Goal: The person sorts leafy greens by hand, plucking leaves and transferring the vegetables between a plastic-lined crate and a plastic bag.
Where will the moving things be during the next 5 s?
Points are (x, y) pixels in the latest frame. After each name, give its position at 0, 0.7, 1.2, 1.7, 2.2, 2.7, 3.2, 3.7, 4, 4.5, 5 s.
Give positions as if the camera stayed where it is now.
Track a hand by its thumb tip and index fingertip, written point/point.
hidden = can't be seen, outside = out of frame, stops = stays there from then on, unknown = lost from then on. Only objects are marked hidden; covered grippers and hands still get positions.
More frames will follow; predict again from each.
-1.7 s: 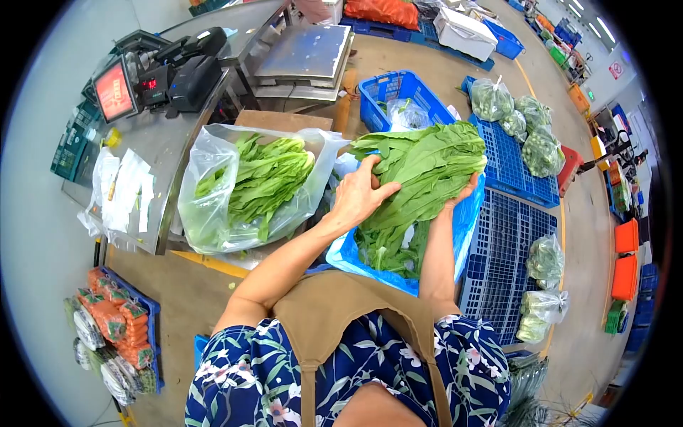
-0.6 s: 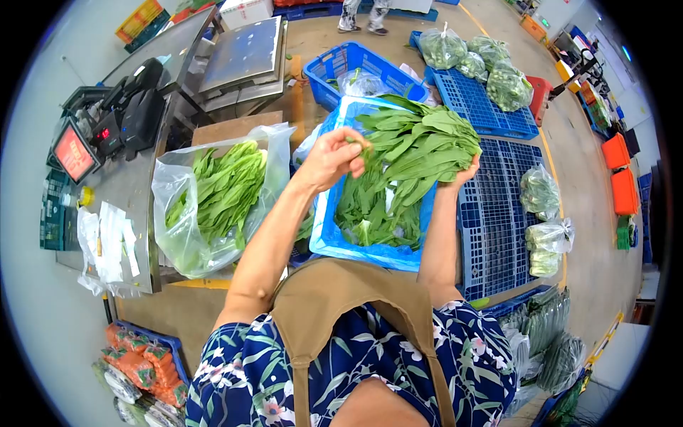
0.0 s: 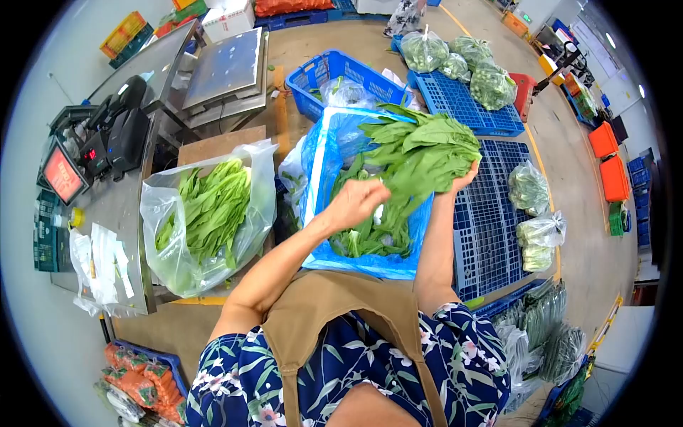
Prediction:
bunch of leafy lettuce: (425, 152) (427, 157) (374, 173) (194, 235) (189, 209) (181, 219) (196, 214) stops
bunch of leafy lettuce: hidden hidden hidden hidden hidden hidden hidden (354, 210) (354, 210) (348, 205) (372, 197)
left hand: (387, 198)/(383, 201) (382, 158)/(381, 160) (211, 193)/(202, 175) (120, 231)/(118, 216) (117, 248)/(114, 240) (115, 237)/(122, 230) (114, 238)/(119, 228) (158, 198)/(146, 191) (288, 194)/(286, 188) (325, 205)/(322, 197) (369, 204)/(359, 175)
right hand: (478, 161)/(467, 139) (482, 161)/(470, 138) (421, 138)/(396, 119) (186, 183)/(173, 196) (197, 169)/(198, 172) (170, 227)/(161, 208) (188, 215)/(182, 201) (363, 177)/(372, 167) (360, 175)/(369, 176) (354, 169)/(370, 171) (371, 178)/(388, 172)

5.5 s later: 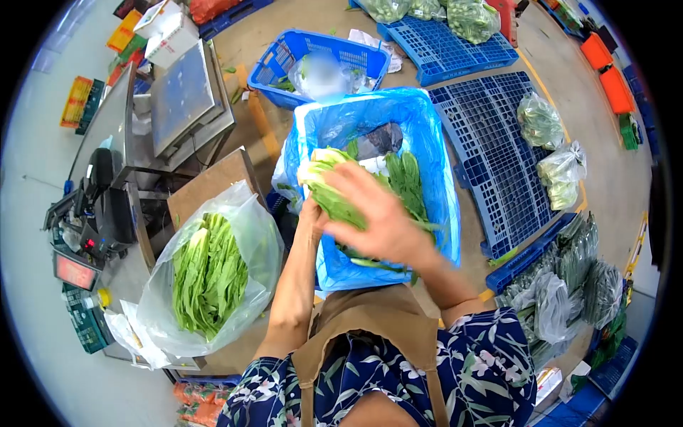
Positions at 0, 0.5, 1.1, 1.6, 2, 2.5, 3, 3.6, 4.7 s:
bunch of leafy lettuce: (347, 197) (391, 202) (433, 236) (419, 228) (404, 232) (396, 204) (455, 109) (404, 91) (207, 280)
left hand: (322, 186)/(333, 170) (396, 162)/(380, 134) (379, 170)/(382, 162) (386, 194)/(386, 192) (354, 179)/(353, 172) (325, 228)/(322, 216) (370, 241)/(364, 226) (392, 246)/(389, 233) (153, 356)/(160, 350)
right hand: (332, 227)/(329, 174) (410, 178)/(400, 147) (474, 185)/(454, 140) (459, 196)/(425, 160) (433, 193)/(400, 168) (453, 162)/(409, 138) (523, 111)/(502, 86) (484, 95)/(462, 75) (214, 246)/(216, 241)

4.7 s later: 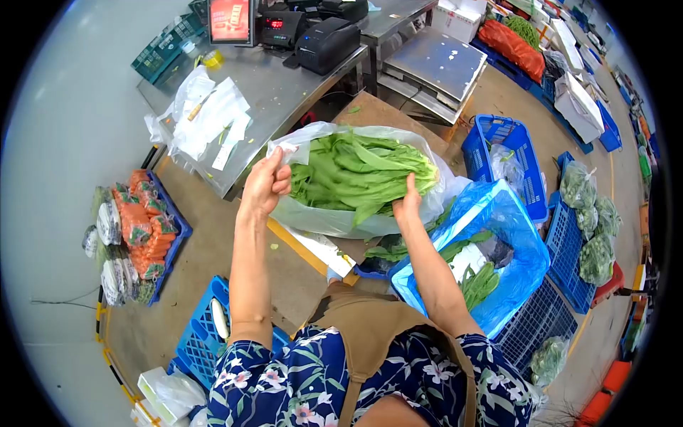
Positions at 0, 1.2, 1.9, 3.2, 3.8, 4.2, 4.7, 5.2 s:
bunch of leafy lettuce: hidden hidden (519, 247) (515, 259) (554, 267) (552, 288) (518, 276) (513, 234)
left hand: (277, 146)/(292, 154) (286, 148)/(309, 156) (479, 240)/(486, 230) (497, 261)/(499, 249) (496, 266)/(511, 268) (522, 259)/(528, 240) (505, 199)/(494, 192) (466, 206)/(466, 197)
right hand: (412, 172)/(406, 169) (346, 185)/(346, 160) (483, 283)/(490, 283) (471, 260)/(486, 263) (517, 287)/(523, 285) (528, 275)/(495, 250) (527, 258)/(515, 236) (542, 230)/(532, 203)

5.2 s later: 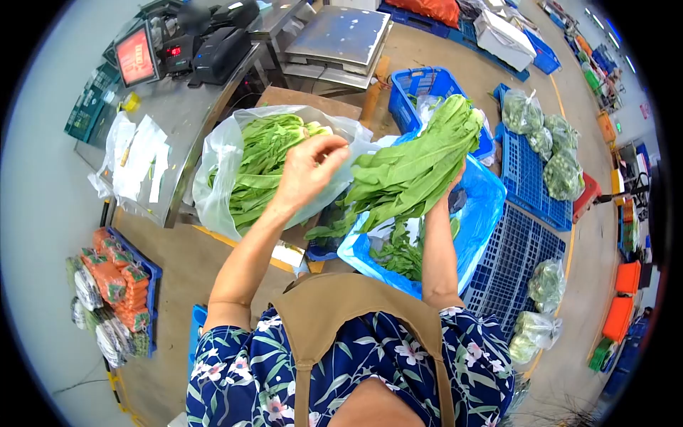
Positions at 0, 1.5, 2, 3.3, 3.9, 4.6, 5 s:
bunch of leafy lettuce: (418, 165) (491, 221) (502, 208) (489, 197) (501, 205) (498, 204) (483, 193)
left hand: (344, 153)/(344, 145) (458, 202)/(452, 202) (446, 270)/(447, 258) (460, 238)/(464, 223) (453, 216)/(455, 199) (454, 220)/(443, 216) (450, 283)/(450, 275)
right hand: (463, 153)/(441, 130) (504, 207)/(488, 186) (527, 221)/(521, 198) (519, 201)/(516, 186) (519, 202)/(516, 186) (514, 202)/(513, 186) (513, 202)/(510, 191)

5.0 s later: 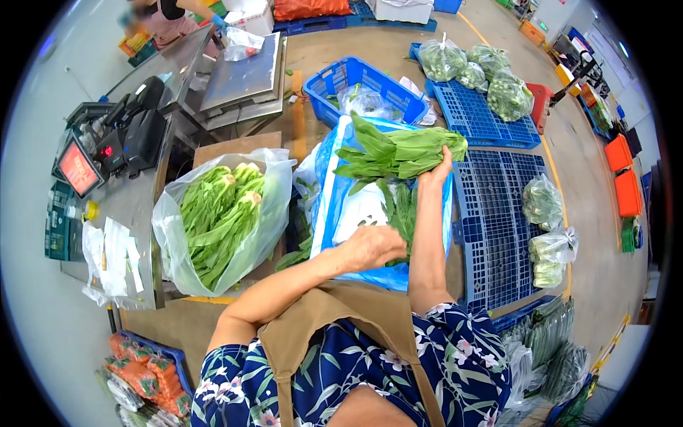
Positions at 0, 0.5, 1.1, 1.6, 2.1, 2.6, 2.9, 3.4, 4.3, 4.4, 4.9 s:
bunch of leafy lettuce: (403, 153) (413, 157) (428, 146) (449, 172) (417, 134) (401, 140) (408, 142) (400, 139) (405, 138) (410, 138) (402, 136)
left hand: (401, 255)/(398, 247) (378, 164)/(380, 155) (381, 256)/(389, 246) (376, 234)/(372, 236) (377, 183)/(376, 182) (384, 155)/(380, 159) (391, 169)/(385, 167) (379, 164)/(365, 156) (401, 179)/(393, 181) (404, 195)/(397, 199) (383, 163)/(369, 160)
right hand: (445, 145)/(439, 136) (448, 146)/(442, 133) (460, 153)/(451, 136) (472, 150)/(458, 126) (432, 160)/(422, 144) (427, 165)/(416, 147) (432, 166)/(423, 147) (428, 163)/(416, 146) (433, 165)/(424, 148) stops

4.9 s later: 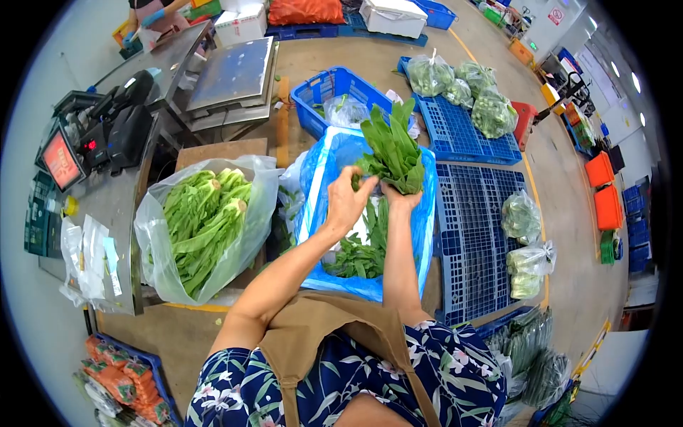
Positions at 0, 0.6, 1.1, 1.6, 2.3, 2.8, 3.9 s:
bunch of leafy lettuce: (393, 152) (405, 154) (391, 158) (394, 164) (403, 159) (365, 158) (339, 179)
left hand: (375, 179)/(361, 175) (387, 242)/(382, 235) (384, 212)/(379, 221) (384, 228)/(370, 222) (370, 268)/(373, 258) (359, 158)/(360, 145) (283, 155)/(317, 155)
right hand: (420, 181)/(410, 161) (429, 181)/(420, 163) (423, 177)/(412, 162) (434, 170)/(427, 159) (441, 160)/(434, 151) (378, 169)/(395, 126) (379, 148)/(358, 148)

